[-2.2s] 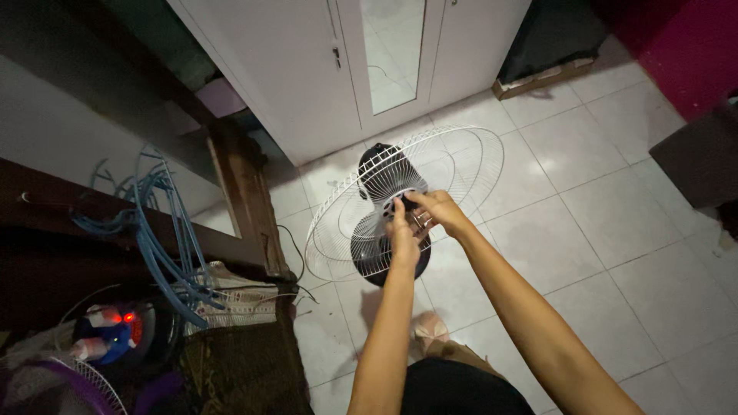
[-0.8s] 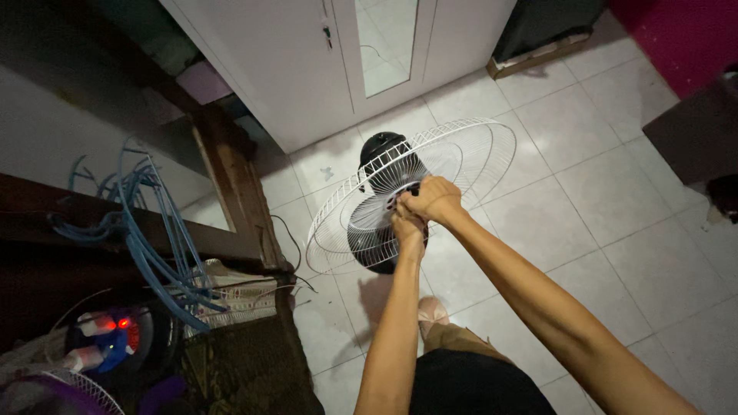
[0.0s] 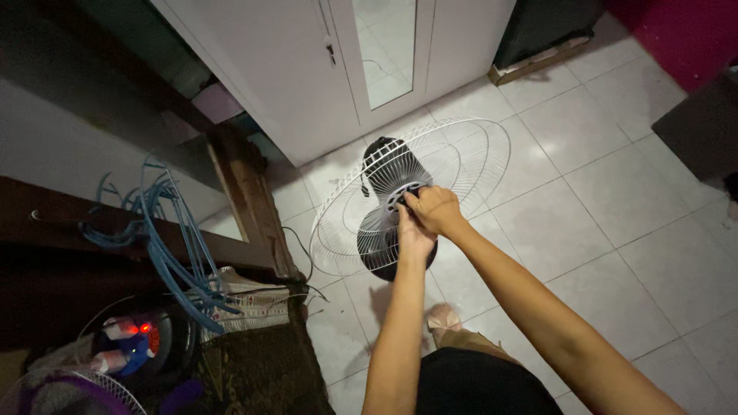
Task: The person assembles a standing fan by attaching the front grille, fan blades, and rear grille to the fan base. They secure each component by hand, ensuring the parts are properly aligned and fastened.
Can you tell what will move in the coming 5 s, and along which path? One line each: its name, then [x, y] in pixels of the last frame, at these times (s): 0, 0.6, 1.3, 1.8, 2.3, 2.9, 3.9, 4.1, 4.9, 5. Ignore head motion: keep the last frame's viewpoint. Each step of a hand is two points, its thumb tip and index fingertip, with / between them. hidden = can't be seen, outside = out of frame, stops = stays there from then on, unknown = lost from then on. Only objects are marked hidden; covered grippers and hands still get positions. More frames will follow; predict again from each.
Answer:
white wire rear fan grille: [407, 193] [408, 194] [408, 198] [411, 201] [412, 201] [413, 198] [406, 201] [408, 204] [407, 214] [412, 215]
black fan motor and stand: [393, 171] [393, 171] [393, 171] [393, 171] [393, 171] [393, 171] [378, 185] [374, 192] [379, 202] [380, 203]
left hand: [396, 204]/[421, 194] [403, 198]/[414, 198] [395, 211]/[418, 202] [398, 208]/[410, 201] [402, 206]/[409, 201] [402, 214]/[404, 218] [373, 222]/[358, 199] [372, 229]/[374, 219] [387, 170]/[349, 155] [378, 165]/[341, 164]
right hand: [407, 202]/[414, 200] [422, 190]/[418, 210] [411, 219]/[408, 206] [411, 200]/[428, 213] [419, 200]/[422, 215] [416, 214]/[424, 212] [405, 223]/[420, 198] [413, 227]/[421, 202] [412, 209]/[422, 197] [417, 206]/[426, 200]

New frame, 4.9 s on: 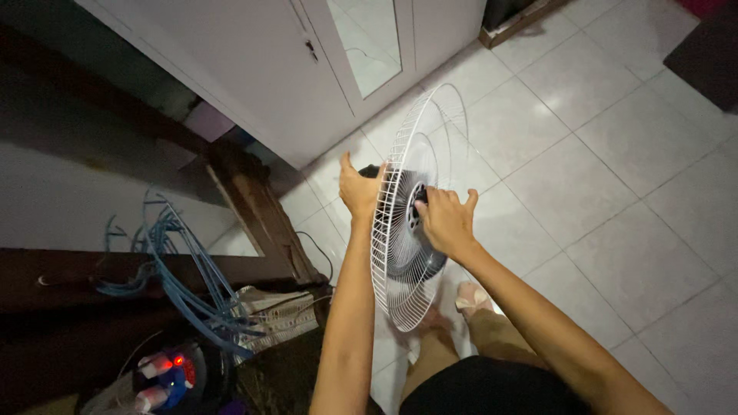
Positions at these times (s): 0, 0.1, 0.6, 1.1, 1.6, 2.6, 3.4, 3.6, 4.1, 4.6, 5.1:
left hand: [388, 164]/[346, 152] [378, 159]/[339, 162] [372, 166]/[365, 169] [371, 167]/[364, 171] [370, 167]/[363, 172] [372, 170]/[365, 174] [371, 167]/[367, 169] stops
right hand: [419, 203]/[429, 189] [424, 200]/[433, 191] [429, 189]/[433, 195] [426, 193]/[433, 196] [430, 189]/[436, 196] [430, 207]/[433, 208] [421, 217]/[427, 194] [424, 213]/[423, 194] [426, 219]/[435, 183] [426, 216]/[432, 201] [425, 222]/[430, 197]

